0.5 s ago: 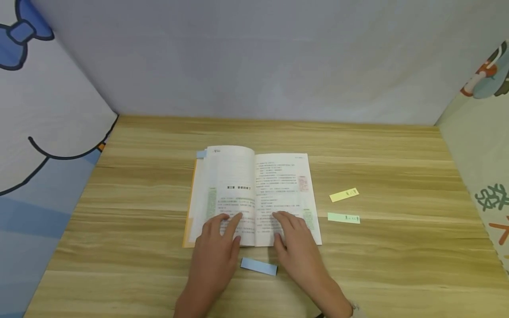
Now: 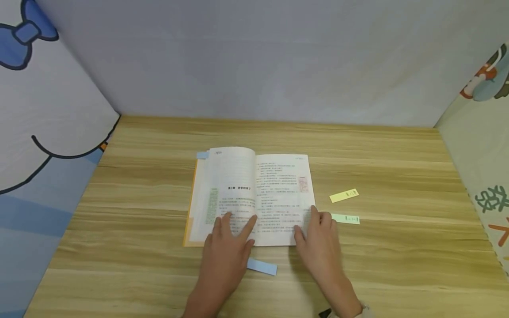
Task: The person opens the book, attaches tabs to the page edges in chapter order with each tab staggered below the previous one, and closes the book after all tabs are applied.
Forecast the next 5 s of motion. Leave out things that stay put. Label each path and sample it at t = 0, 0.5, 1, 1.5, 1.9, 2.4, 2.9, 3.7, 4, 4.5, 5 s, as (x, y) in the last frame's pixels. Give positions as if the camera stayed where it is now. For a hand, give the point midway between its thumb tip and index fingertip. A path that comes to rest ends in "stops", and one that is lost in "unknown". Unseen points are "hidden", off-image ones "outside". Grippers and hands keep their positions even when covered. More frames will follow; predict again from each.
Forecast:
left hand: (251, 225) (255, 229) (255, 229) (242, 221) (233, 216) (231, 219) (233, 215) (227, 210) (230, 215) (227, 218) (225, 216)
right hand: (299, 214) (303, 216) (293, 214) (266, 218) (247, 228) (248, 228) (288, 214) (302, 215) (301, 215) (296, 211) (270, 213)

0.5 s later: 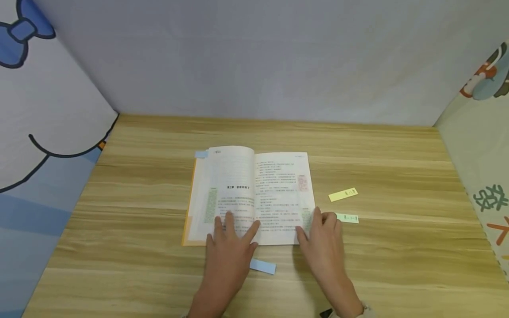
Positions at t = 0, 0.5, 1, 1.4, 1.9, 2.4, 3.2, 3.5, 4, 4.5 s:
left hand: (254, 229) (254, 229) (241, 220) (232, 215) (230, 218) (232, 214) (226, 210) (229, 214) (226, 217) (224, 215)
right hand: (302, 215) (292, 214) (264, 217) (246, 227) (247, 227) (287, 213) (300, 214) (300, 214) (295, 210) (269, 213)

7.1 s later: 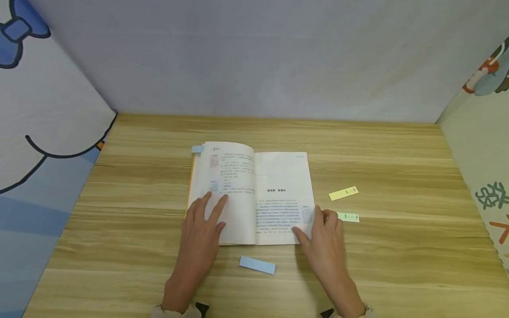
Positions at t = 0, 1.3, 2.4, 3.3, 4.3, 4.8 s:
right hand: (300, 214) (288, 208) (248, 226) (242, 235) (300, 212) (302, 215)

